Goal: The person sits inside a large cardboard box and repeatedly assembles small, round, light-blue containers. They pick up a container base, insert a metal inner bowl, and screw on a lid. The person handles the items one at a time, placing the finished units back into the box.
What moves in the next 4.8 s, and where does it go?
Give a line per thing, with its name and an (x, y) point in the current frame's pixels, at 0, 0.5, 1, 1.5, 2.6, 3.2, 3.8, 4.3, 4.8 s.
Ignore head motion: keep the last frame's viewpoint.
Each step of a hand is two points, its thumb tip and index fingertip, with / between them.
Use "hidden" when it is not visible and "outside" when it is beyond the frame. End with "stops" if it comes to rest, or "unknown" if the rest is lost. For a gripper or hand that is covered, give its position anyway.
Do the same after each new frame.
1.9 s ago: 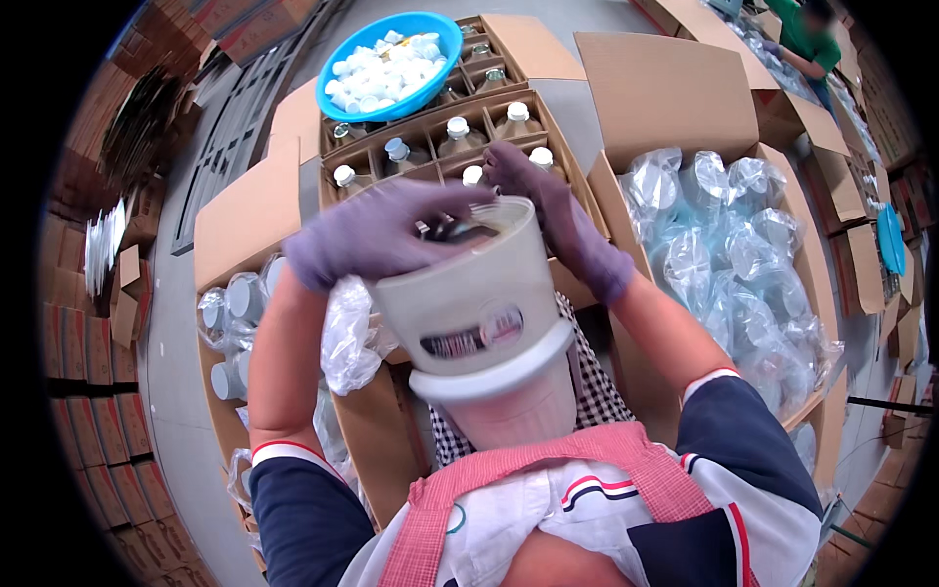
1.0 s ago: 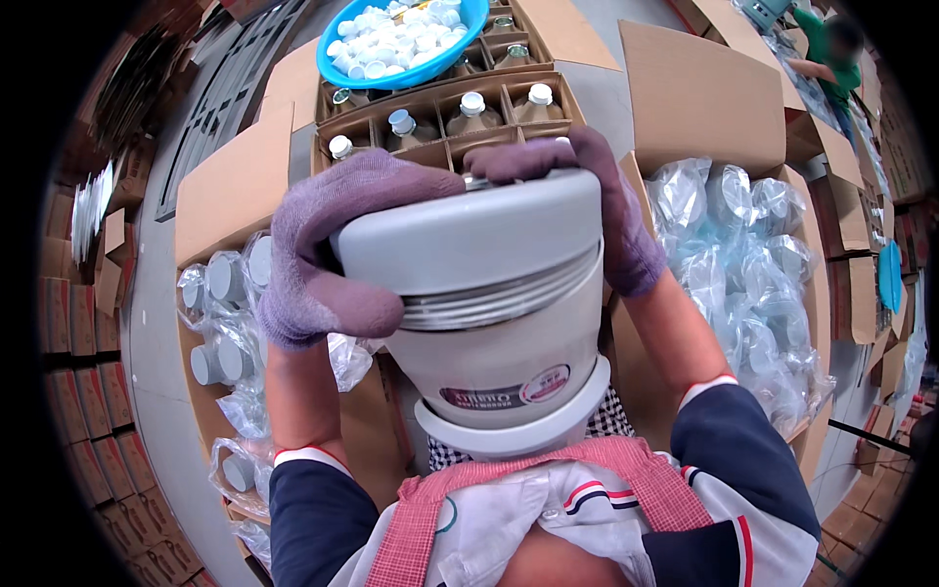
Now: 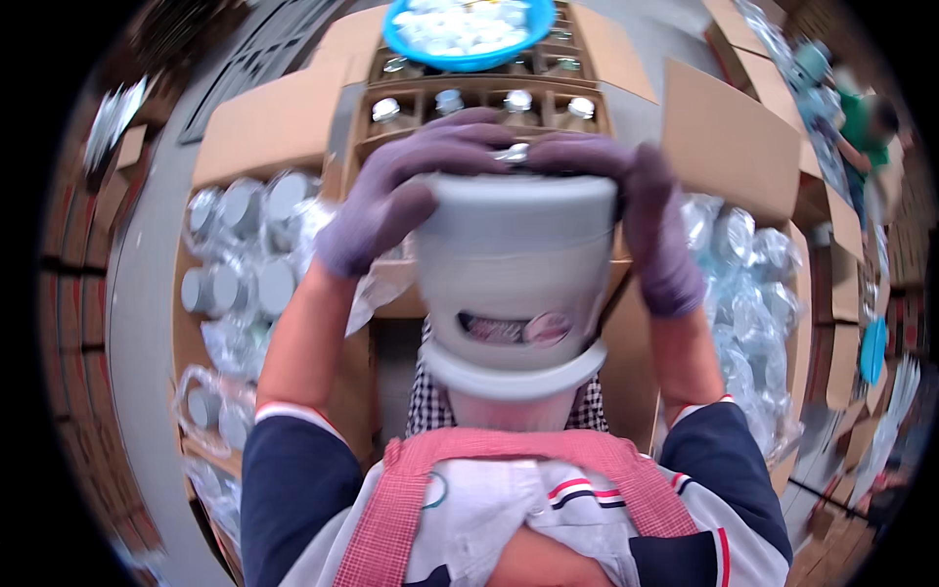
beige-grey thermos shell: (514, 308) (579, 461) (591, 463) (586, 320) (515, 294) (495, 216) outside outside outside
grey screw-on base of beige thermos: (516, 194) (701, 406) (705, 416) (644, 224) (546, 183) (583, 59) hidden hidden hidden
clear plastic bag of beige thermos: (374, 286) (374, 286) (374, 286) (374, 286) (528, 218) (510, 223) outside outside outside
left hand: (451, 196)/(498, 160) (710, 507)/(693, 449) (694, 519)/(686, 455) (426, 210)/(405, 194) (449, 457)/(469, 445) (425, 286)/(427, 256) (747, 533)/(759, 520) (670, 554)/(682, 541) outside
right hand: (661, 162)/(542, 154) (745, 370)/(726, 334) (703, 366)/(707, 323) (653, 215)/(627, 189) (595, 361)/(578, 317) (551, 416)/(574, 342) outside outside outside

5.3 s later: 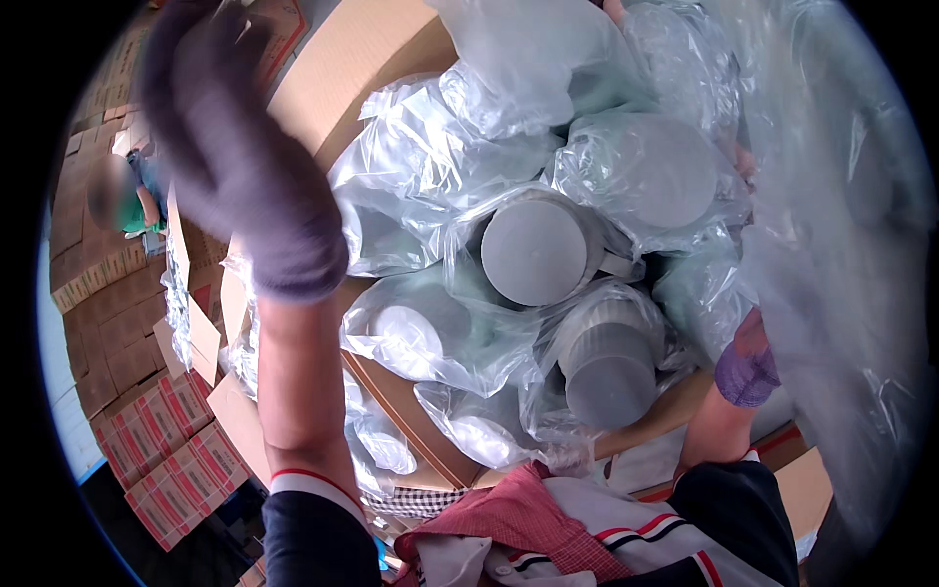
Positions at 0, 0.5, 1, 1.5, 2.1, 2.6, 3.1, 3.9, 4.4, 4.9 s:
beige-grey thermos shell: (844, 249) (840, 242) (786, 188) (430, 92) hidden hidden hidden hidden hidden hidden
clear plastic bag of beige thermos: (836, 235) (829, 224) (780, 178) (427, 159) hidden hidden hidden hidden hidden hidden
mint-green thermos shell: (455, 154) (526, 69) (289, 276) (268, 400) (313, 567) (380, 574) (385, 552) (419, 481) (419, 481) (440, 512)
grey screw-on base of green thermos: hidden hidden hidden (214, 230) (214, 522) (340, 557) (355, 561) (357, 473) stops
silver thermos liner: (390, 484) (390, 484) (390, 484) (390, 484) (390, 484) (390, 484) (390, 484) (386, 490) (347, 571) (377, 553)
clear plastic bag of green thermos: (448, 147) (510, 62) (312, 262) (290, 368) (329, 550) (409, 567) stops
left hand: (281, 33)/outside (535, 145)/(532, 132) (233, 345)/(196, 311) (258, 421)/(238, 413) (353, 556)/(343, 535) (437, 573)/(427, 558) (356, 585)/(347, 569) (376, 504)/(366, 506) outside (366, 582)/(347, 563)
right hand: (767, 314)/(786, 290) (745, 294)/(762, 268) (736, 220)/(745, 189) (508, 132)/(513, 104) (246, 537)/(224, 513) (335, 565)/(335, 549) (327, 537)/(337, 538) (334, 467)/(334, 457) (336, 575)/(327, 562) (371, 482)/(358, 477)

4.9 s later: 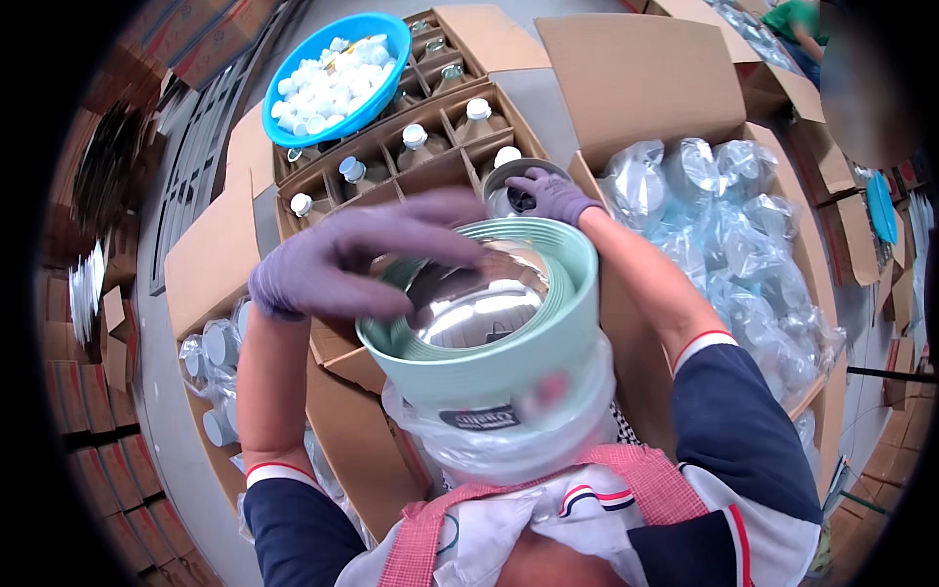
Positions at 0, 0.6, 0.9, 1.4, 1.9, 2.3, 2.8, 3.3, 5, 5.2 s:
mint-green thermos shell: (491, 367) (509, 371) (515, 398) (514, 342) (605, 428) (612, 357) (624, 398) (575, 336) hidden hidden
grey screw-on base of green thermos: (521, 188) (479, 244) (517, 296) (486, 282) (677, 521) (716, 541) (711, 538) (658, 283) hidden hidden
clear plastic bag of green thermos: (506, 433) (506, 433) (506, 433) (506, 433) (506, 433) (506, 433) (506, 433) (605, 405) hidden hidden
left hand: (409, 295)/(463, 206) (406, 339)/(441, 211) (489, 371)/(500, 275) (365, 261)/(426, 211) (658, 581)/(676, 575) outside outside/(697, 577) (670, 441)/(680, 221) (217, 430)/(200, 414) (587, 366)/(589, 330)
right hand: (513, 214)/(506, 176) (599, 114)/(501, 178) (623, 207)/(560, 258) (622, 204)/(494, 233) (674, 473)/(680, 427) (725, 498)/(752, 479) (739, 470)/(765, 427) (735, 368)/(714, 309) (763, 340)/(764, 337) (696, 409)/(705, 401)

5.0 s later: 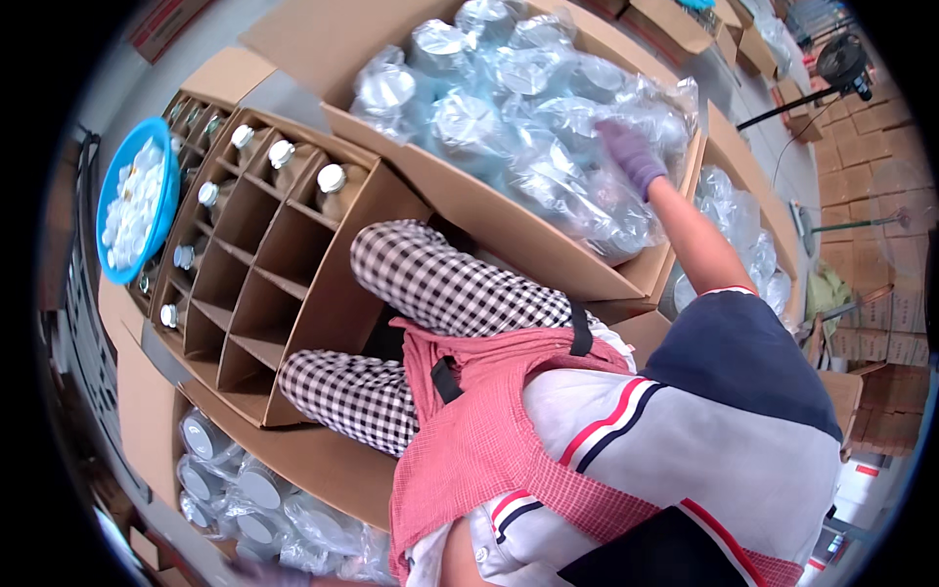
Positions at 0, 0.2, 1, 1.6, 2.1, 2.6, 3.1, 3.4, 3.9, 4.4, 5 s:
light-blue thermos shell: (543, 176) (543, 176) (535, 207) (550, 111) (435, 170) (123, 349) (342, 294) (342, 295) (290, 290) (275, 301) (269, 278)
grey screw-on base of blue thermos: hidden hidden hidden hidden (502, 115) (228, 151) (280, 123) (221, 210) (246, 240) (242, 248) (225, 228)
clear plastic bag of blue thermos: (543, 176) (543, 176) (550, 220) (567, 112) (424, 234) (103, 435) (370, 349) (402, 347) (404, 361) stops
left hand: (234, 546)/(218, 545) (380, 257)/(358, 228) (483, 243)/(472, 189) (361, 225)/(352, 205) (473, 215)/(471, 192) (194, 586)/(155, 506) (349, 362)/(320, 332) (320, 351)/(262, 332) (131, 352)/(177, 241) (172, 276)/(185, 249) (133, 255)/(135, 235)
right hand: (591, 130)/(597, 129) (577, 230)/(585, 219) (502, 158)/(499, 154) (633, 97)/(619, 86) (527, 266)/(505, 228) (521, 139)/(514, 128) (281, 61)/(268, 79) (192, 203)/(204, 169) (225, 152)/(237, 206) (208, 162)/(210, 185) (195, 134)/(182, 148)

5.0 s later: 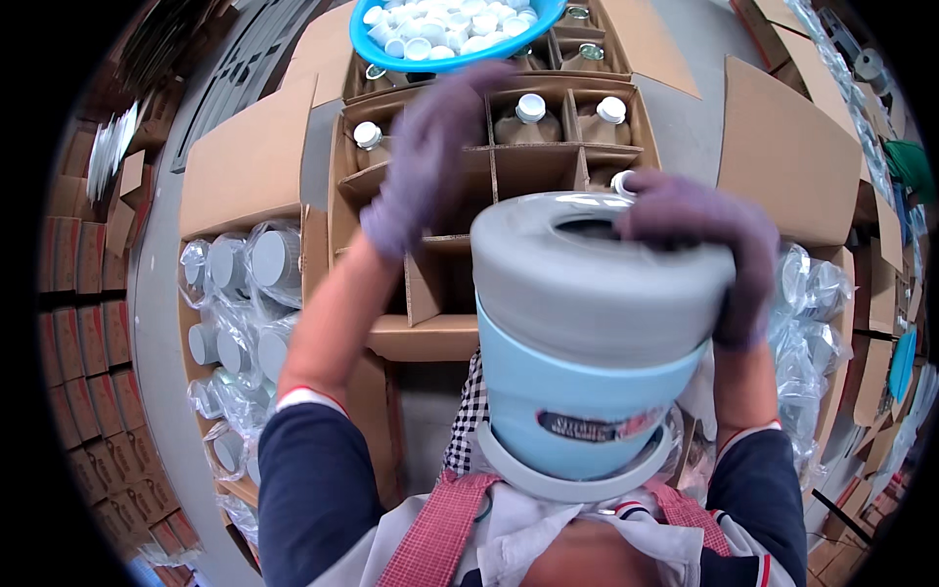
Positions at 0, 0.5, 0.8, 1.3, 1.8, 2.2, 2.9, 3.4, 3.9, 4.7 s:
light-blue thermos shell: (584, 396) (586, 423) (586, 423) (564, 446) (558, 442) (561, 467) (556, 510) (570, 456) (598, 578) (630, 515)
grey screw-on base of blue thermos: (599, 271) (594, 214) (594, 214) (594, 214) (570, 106) (583, 350) (580, 423) (597, 345) (669, 539) (787, 372)
silver thermos liner: (371, 144) (362, 148) (587, 165) (596, 369) (580, 366) hidden hidden hidden hidden hidden
clear plastic bag of blue thermos: (545, 498) (545, 498) (545, 498) (545, 498) (545, 498) (545, 498) (545, 498) (545, 498) (545, 498) (521, 574)
left hand: (464, 93)/(483, 69) (362, 144)/(347, 102) (519, 488)/(727, 521) (584, 433)/(644, 348) (462, 142)/(492, 90) (502, 488)/(596, 397) (565, 565)/(596, 500) (542, 508)/(594, 372) outside (465, 555)/(471, 549)
right hand: (722, 186)/(673, 135) (648, 157)/(644, 148) (723, 71)/(567, 34) (676, 224)/(651, 179) (799, 174)/(710, 130) (802, 412)/(689, 360) (746, 494)/(666, 479) (762, 350)/(665, 317) outside/(661, 575) (832, 558)/(808, 466)

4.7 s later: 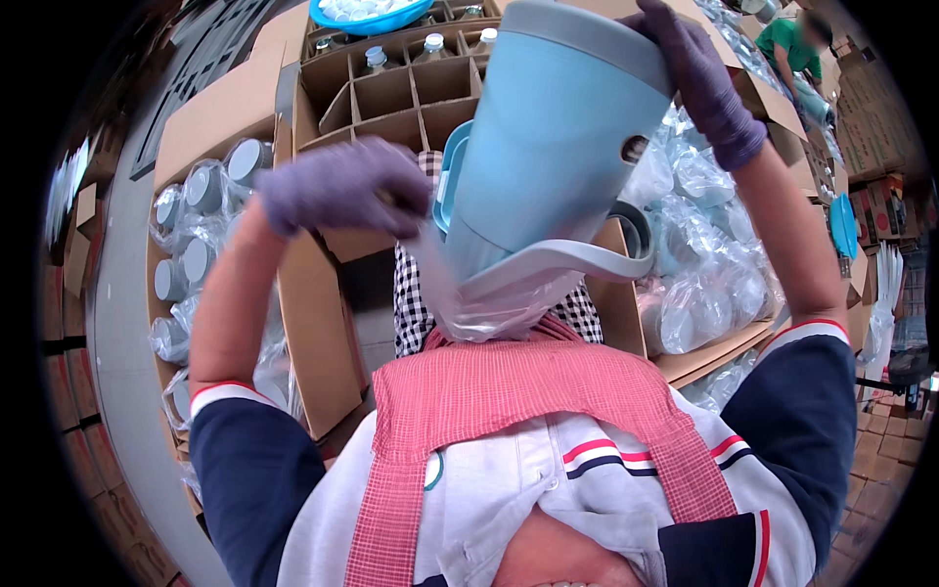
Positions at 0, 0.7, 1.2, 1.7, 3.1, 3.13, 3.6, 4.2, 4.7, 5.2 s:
light-blue thermos shell: (550, 161) (406, 208) (741, 447) (688, 561) (673, 527) (673, 523) (671, 382) hidden hidden hidden
clear plastic bag of blue thermos: (484, 293) (464, 259) (738, 506) (696, 562) (671, 558) (671, 554) (694, 391) hidden hidden hidden
mint-green thermos shell: hidden hidden hidden (654, 416) (760, 244) (772, 215) (666, 117) (582, 245) (536, 148) (548, 74)
grey screw-on base of green thermos: hidden hidden hidden hidden hidden hidden (795, 141) (673, 165) (538, 86) (541, 44)
clear plastic bag of green thermos: hidden hidden hidden (620, 428) (748, 243) (764, 215) (647, 110) (536, 262) (512, 245) (512, 245)
left hand: (412, 220)/(416, 207) (282, 122)/(314, 117) (725, 216)/(728, 215) (655, 417)/(672, 413) (829, 134)/(813, 119) (816, 103)/(802, 95) (579, 7)/(579, 4) (543, 124)/(564, 114) (454, 51)/(504, 56) (409, 2)/outside
right hand: outside/(612, 28) (522, 234)/(509, 212) (724, 452)/(734, 439) (679, 514)/(682, 514) (652, 525)/(661, 519) (652, 526)/(662, 520) (670, 444)/(679, 432) (730, 212)/(724, 165) (581, 53)/(554, 69) (606, 27)/(570, 5)

